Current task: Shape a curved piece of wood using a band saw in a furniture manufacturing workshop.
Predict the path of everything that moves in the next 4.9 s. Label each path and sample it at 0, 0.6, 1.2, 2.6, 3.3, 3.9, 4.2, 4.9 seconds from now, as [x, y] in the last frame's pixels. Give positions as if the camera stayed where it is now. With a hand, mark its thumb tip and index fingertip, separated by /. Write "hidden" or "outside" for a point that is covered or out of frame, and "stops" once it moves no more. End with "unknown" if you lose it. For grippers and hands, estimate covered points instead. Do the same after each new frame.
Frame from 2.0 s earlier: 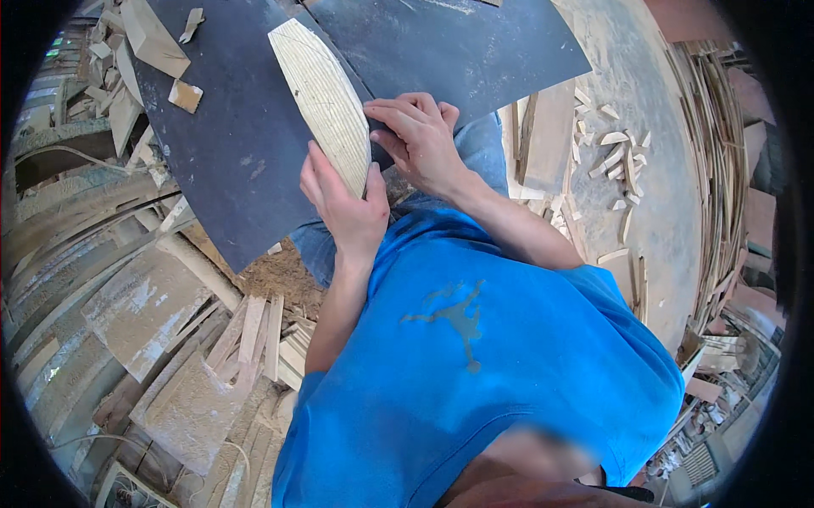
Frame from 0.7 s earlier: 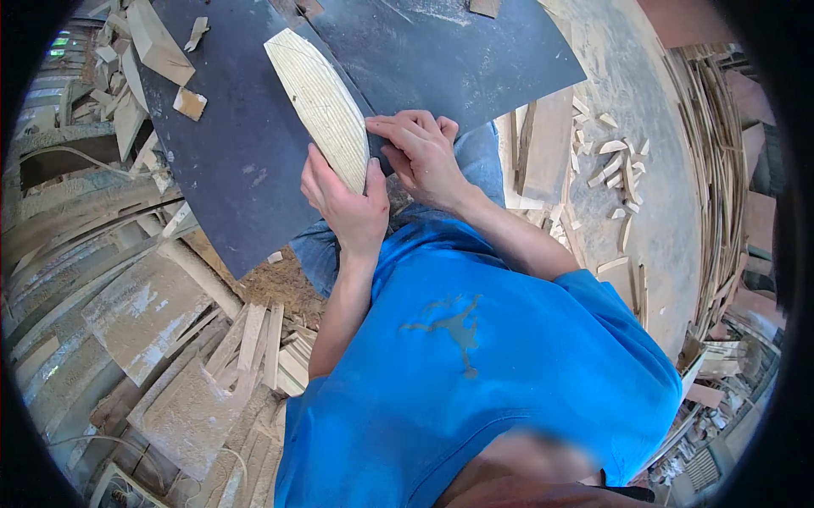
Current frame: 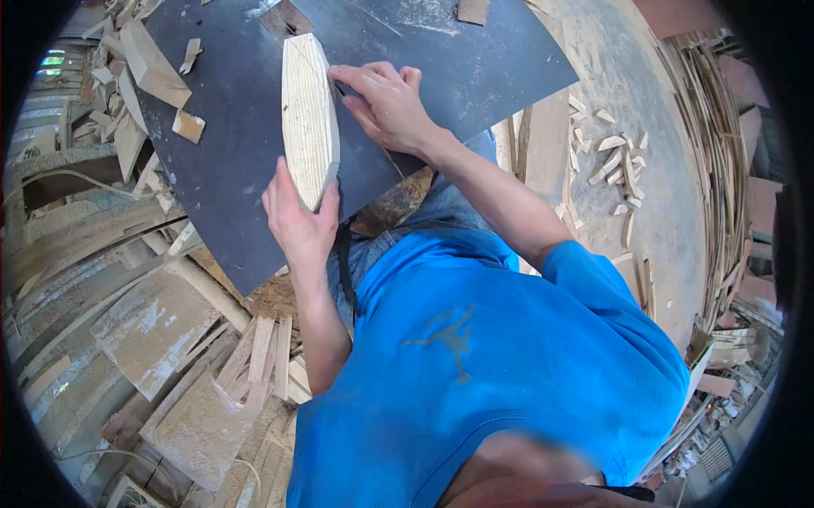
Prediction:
curved pale wood block: [309, 121] [296, 101] [294, 100] [295, 96] [288, 91] [285, 87] [282, 84] [279, 80]
left hand: [331, 186]/[284, 158] [314, 166]/[269, 139] [312, 164]/[267, 136] [322, 158]/[274, 133] [315, 150]/[268, 127] [310, 145]/[264, 123] [307, 140]/[261, 118] [306, 134]/[259, 115]
right hand: [349, 103]/[329, 74] [331, 42]/[309, 29] [328, 40]/[304, 30] [329, 36]/[299, 25] [323, 31]/[290, 21] [319, 29]/[287, 20] [314, 25]/[283, 17] [309, 24]/[279, 15]

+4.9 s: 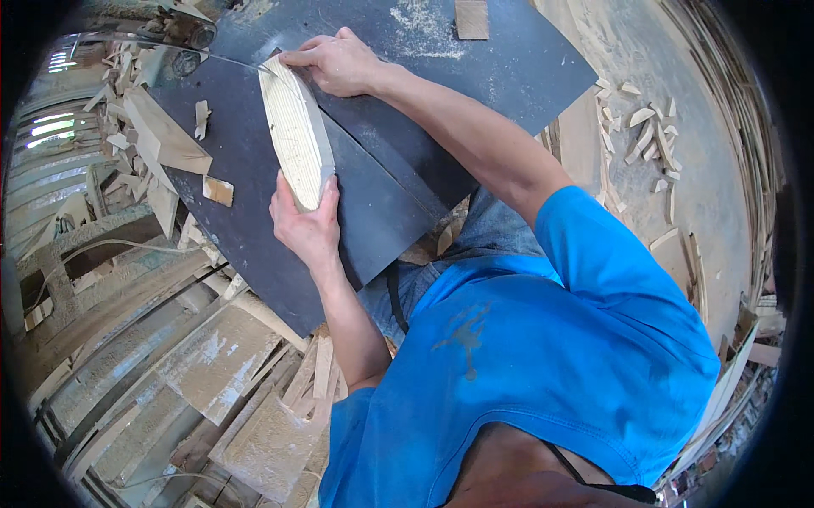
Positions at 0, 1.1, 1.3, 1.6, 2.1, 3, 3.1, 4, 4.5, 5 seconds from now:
curved pale wood block: [295, 131] [290, 125] [288, 124] [287, 122] [282, 120] [275, 112] [274, 111] [270, 104] [264, 100] [271, 117]
left hand: [334, 181]/[284, 171] [328, 173]/[279, 164] [329, 170]/[278, 163] [327, 166]/[279, 160] [321, 164]/[274, 157] [312, 157]/[268, 149] [312, 156]/[267, 149] [308, 145]/[269, 139] [301, 135]/[258, 133] [310, 147]/[268, 144]
right hand: [310, 66]/[276, 62] [300, 66]/[271, 61] [299, 66]/[269, 61] [296, 64]/[267, 58] [291, 63]/[262, 56] [284, 63]/[255, 54] [284, 63]/[254, 54] [285, 48]/[252, 48] [249, 56]/[241, 42] outside

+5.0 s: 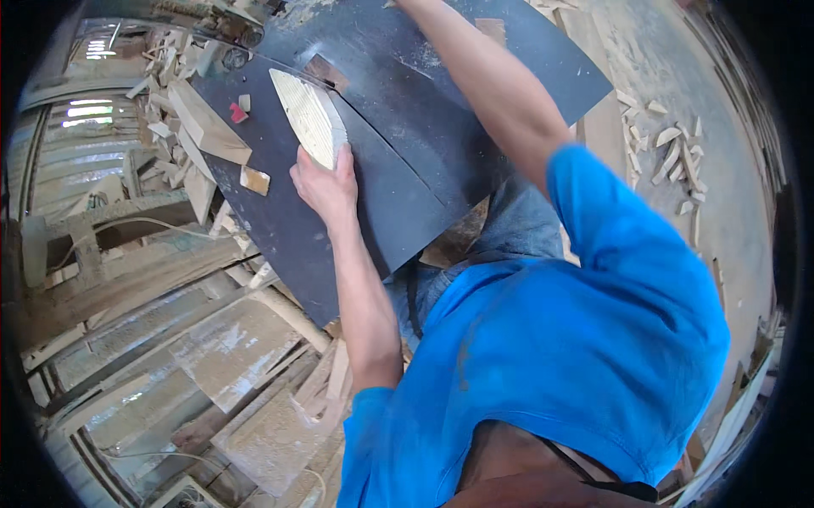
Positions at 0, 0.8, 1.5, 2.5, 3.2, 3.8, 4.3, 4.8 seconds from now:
curved pale wood block: [309, 117] [334, 124] [337, 125] [333, 121] [331, 121] [333, 123] [328, 120] [324, 116]
left hand: [344, 147]/[305, 142] [297, 65]/[286, 71] [297, 68]/[288, 74] [290, 65]/[280, 69] [287, 69]/[281, 76] stops
right hand: outside [350, 190]/[364, 152] [356, 189]/[369, 155] [349, 181]/[361, 147] [352, 180]/[364, 145] [356, 181]/[368, 148] [349, 178]/[361, 143] [344, 173]/[358, 140]

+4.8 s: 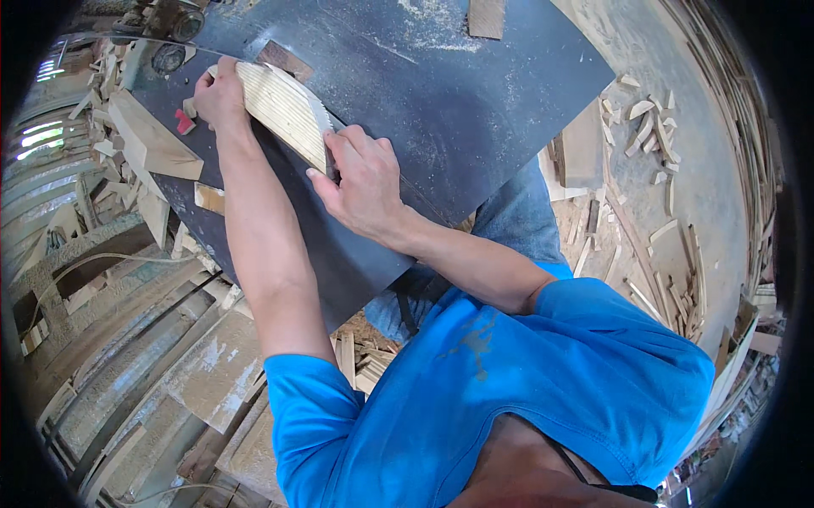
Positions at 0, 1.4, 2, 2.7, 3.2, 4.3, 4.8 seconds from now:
curved pale wood block: [282, 112] [275, 99] [274, 99] [276, 102] [271, 100] [265, 94] [259, 105]
left hand: [231, 59]/[224, 70] [246, 48]/[211, 66] [242, 46]/[215, 68] [241, 47]/[216, 69] [236, 44]/[209, 69] [231, 41]/[205, 64] [215, 65]/[199, 77]
right hand: [314, 180]/[327, 139] [299, 161]/[307, 125] [307, 195]/[306, 163] [311, 232]/[301, 188] [304, 229]/[296, 178] [295, 222]/[290, 166] [311, 214]/[304, 169]

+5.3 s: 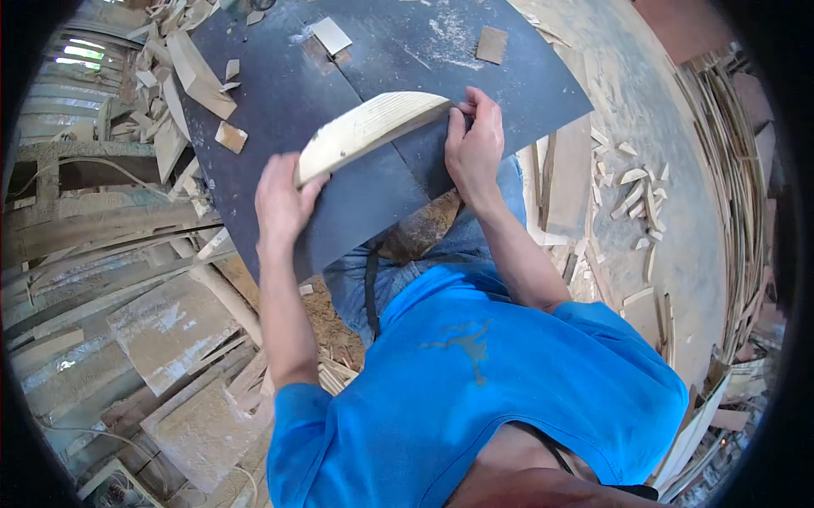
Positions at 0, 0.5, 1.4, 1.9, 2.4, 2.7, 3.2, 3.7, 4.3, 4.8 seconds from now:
curved pale wood block: [369, 130] [350, 136] [352, 114] stops
left hand: [319, 175]/[299, 159] [327, 163]/[309, 148] [327, 109]/[316, 98] stops
right hand: [446, 117]/[456, 99] [378, 215]/[390, 159] [377, 182]/[387, 134] [377, 184]/[386, 133] [376, 186]/[386, 135] [378, 188]/[387, 137] [373, 183]/[383, 132] stops

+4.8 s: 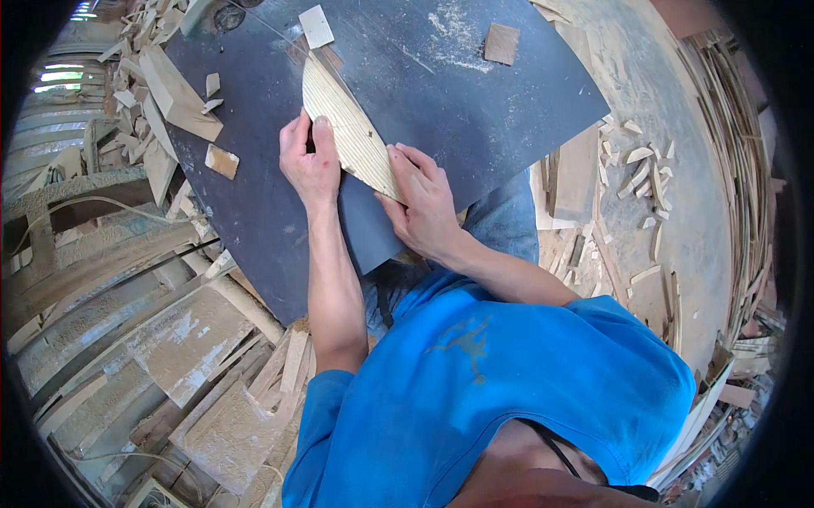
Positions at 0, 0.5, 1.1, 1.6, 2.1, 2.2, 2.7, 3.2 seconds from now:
curved pale wood block: [347, 126] [347, 127] [343, 125] [339, 118] [335, 113] stops
right hand: [380, 196]/[388, 148] [384, 201]/[390, 151] [377, 195]/[386, 146] [372, 189]/[381, 140] [368, 182]/[378, 132] [367, 181]/[377, 131] stops

